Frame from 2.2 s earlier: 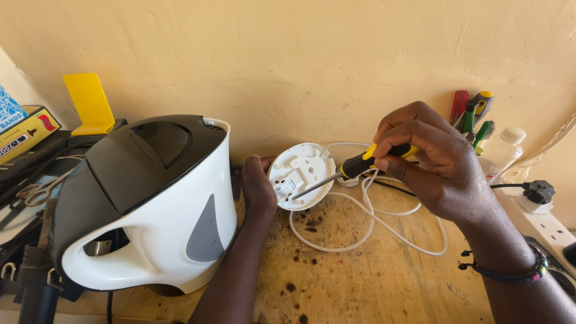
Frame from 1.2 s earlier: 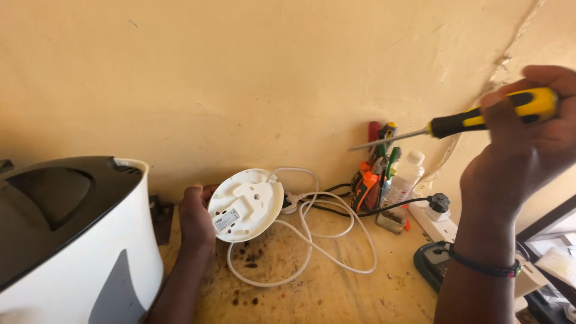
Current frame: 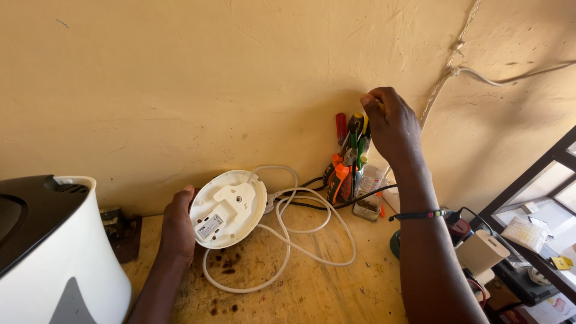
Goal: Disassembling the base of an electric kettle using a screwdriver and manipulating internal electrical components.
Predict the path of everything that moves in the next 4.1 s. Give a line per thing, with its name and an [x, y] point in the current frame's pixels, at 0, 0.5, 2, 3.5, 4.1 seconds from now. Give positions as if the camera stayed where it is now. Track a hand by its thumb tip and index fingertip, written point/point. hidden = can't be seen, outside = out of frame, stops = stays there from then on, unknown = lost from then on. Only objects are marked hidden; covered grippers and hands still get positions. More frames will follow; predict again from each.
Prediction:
round white kettle base: [228, 209] [237, 205] [237, 201] [234, 205] [238, 201]
metal tweezers: hidden hidden [243, 176] [236, 181] [249, 200]
left hand: [191, 188]/[202, 206] [211, 183]/[222, 194] [207, 185]/[225, 203] [204, 183]/[229, 196] [204, 182]/[225, 196]
right hand: [366, 99]/[372, 100] [349, 167]/[360, 170] [240, 171]/[243, 162] [228, 182]/[232, 169] [236, 205]/[245, 199]

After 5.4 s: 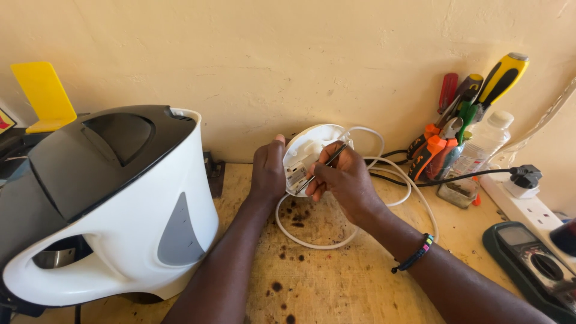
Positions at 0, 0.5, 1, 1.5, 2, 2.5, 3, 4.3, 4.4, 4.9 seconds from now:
round white kettle base: [315, 160] [312, 157] [313, 157] [309, 153] [305, 151] [306, 152] [305, 149] [294, 146] stops
metal tweezers: [322, 167] [319, 167] [317, 172] [322, 167] [297, 200] [286, 204] [289, 208] [295, 206] stops
left hand: [280, 141]/[299, 162] [278, 138]/[295, 162] [277, 138]/[295, 160] [267, 136]/[290, 152] [264, 132]/[293, 143] [260, 133]/[286, 136] [259, 128]/[287, 133] [231, 129]/[262, 125] stops
right hand: [312, 164]/[318, 160] [306, 176]/[310, 169] [309, 184]/[305, 179] [316, 174]/[306, 179] [304, 198]/[305, 198] [295, 202]/[296, 202] [298, 203]/[300, 198] [303, 196]/[299, 200] [302, 200]/[297, 202] [294, 196]/[286, 203]

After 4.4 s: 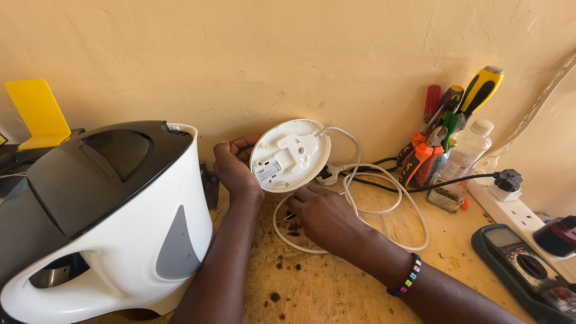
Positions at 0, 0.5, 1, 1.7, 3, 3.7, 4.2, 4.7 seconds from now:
round white kettle base: [291, 156] [290, 155] [289, 156] [292, 164] [306, 169] stops
metal tweezers: [291, 216] [291, 215] [309, 208] hidden [349, 131] [328, 165] [328, 162] [358, 156]
left hand: [228, 141]/[258, 136] [226, 142]/[256, 136] [227, 144]/[253, 137] [239, 144]/[263, 142] [280, 142]/[289, 154] [306, 152]/[306, 169] [311, 155]/[312, 173] [288, 147]/[304, 151]
right hand: [299, 209]/[294, 211] [291, 204]/[283, 212] [290, 215]/[289, 218] [407, 191]/[401, 187] [337, 126]/[329, 140] [310, 179]/[320, 153] [311, 178]/[314, 149] [361, 123]/[335, 141]

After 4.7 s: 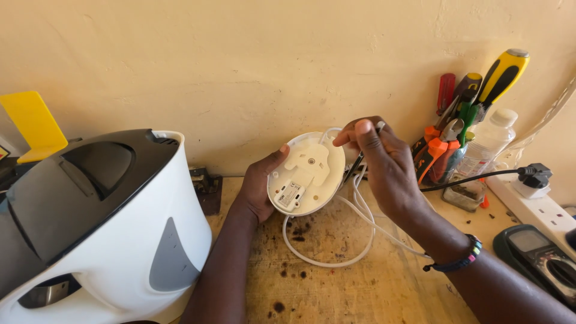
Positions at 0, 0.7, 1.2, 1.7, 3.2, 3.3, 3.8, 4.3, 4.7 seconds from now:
metal tweezers: [361, 157] [324, 212] [317, 239] [337, 207] [322, 224] stops
right hand: [362, 121]/[337, 141] [309, 218]/[307, 210] [308, 237]/[295, 232] [320, 211]/[312, 211] [300, 226]/[294, 220] [301, 224]/[296, 219] [303, 221]/[298, 214] [300, 220]/[297, 213] [300, 221]/[299, 205]

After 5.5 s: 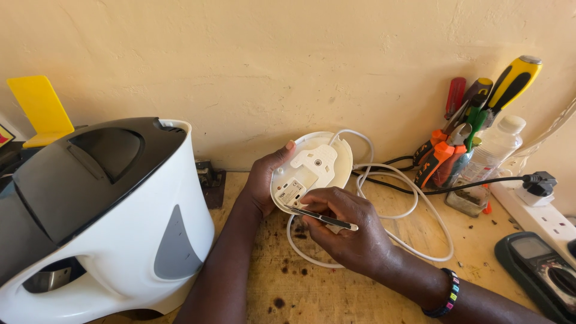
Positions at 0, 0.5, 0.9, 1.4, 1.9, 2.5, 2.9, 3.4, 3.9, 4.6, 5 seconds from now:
round white kettle base: [311, 172] [311, 172] [309, 170] [310, 170] [311, 169] [316, 171] [311, 171] [316, 172] [320, 173] [322, 174] [325, 175]
metal tweezers: [324, 218] [321, 221] [312, 225] [301, 224] [298, 215] [301, 222] [352, 152] [354, 150] [452, 114] [460, 115] [455, 114]
white plastic cover with label: [305, 176] [305, 176] [302, 170] [302, 169] [301, 166] [303, 164] [308, 174] [321, 181] [383, 116] [390, 110] [385, 113]
left hand: [293, 143]/[317, 154] [290, 143]/[314, 154] [287, 141]/[312, 153] [290, 144]/[310, 158] [288, 145]/[310, 157] [290, 145]/[310, 159] [297, 143]/[310, 146] [277, 135]/[307, 142] [274, 132]/[315, 134] [277, 130]/[319, 134] [281, 133]/[319, 138]
right hand: [304, 218]/[302, 202] [302, 221]/[293, 215] [305, 233]/[291, 219] [295, 233]/[286, 222] [297, 223]/[286, 211] [306, 241]/[290, 222] [340, 166]/[323, 154] [332, 171]/[334, 149] [408, 129]/[428, 118] [414, 122]/[435, 114] [409, 124]/[432, 116]

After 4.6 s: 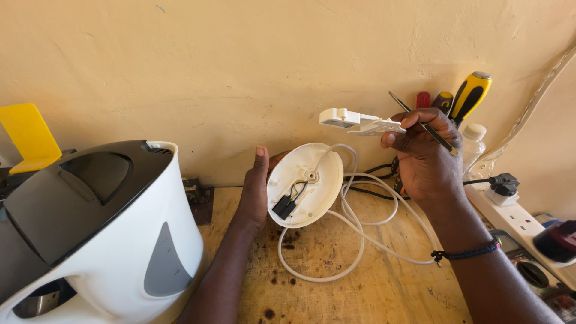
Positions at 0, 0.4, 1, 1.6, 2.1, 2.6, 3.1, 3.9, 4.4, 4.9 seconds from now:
round white kettle base: [304, 185] [307, 186] [309, 183] [304, 195] [301, 198] [303, 207] [301, 199] [305, 183] stops
metal tweezers: [425, 125] [420, 125] [333, 119] [252, 100] [61, 75] outside [34, 86] [350, 152] [338, 163] [339, 164]
white plastic cover with label: [363, 122] [358, 125] [269, 141] [168, 109] outside outside outside hidden hidden hidden
left hand: [259, 146]/[299, 148] [263, 148]/[300, 151] [283, 148]/[304, 155] [290, 162]/[304, 161] [284, 163]/[299, 166] [272, 161]/[286, 157] [291, 161]/[298, 163] [289, 151]/[301, 162] [291, 170]/[296, 167] [289, 171]/[296, 166]
right hand: [385, 133]/[403, 125] [381, 135]/[400, 127] [301, 133]/[304, 122] [221, 114]/[222, 108] [59, 123]/[47, 107] outside outside [335, 155]/[326, 143] [330, 157]/[324, 159] [329, 160]/[322, 159]

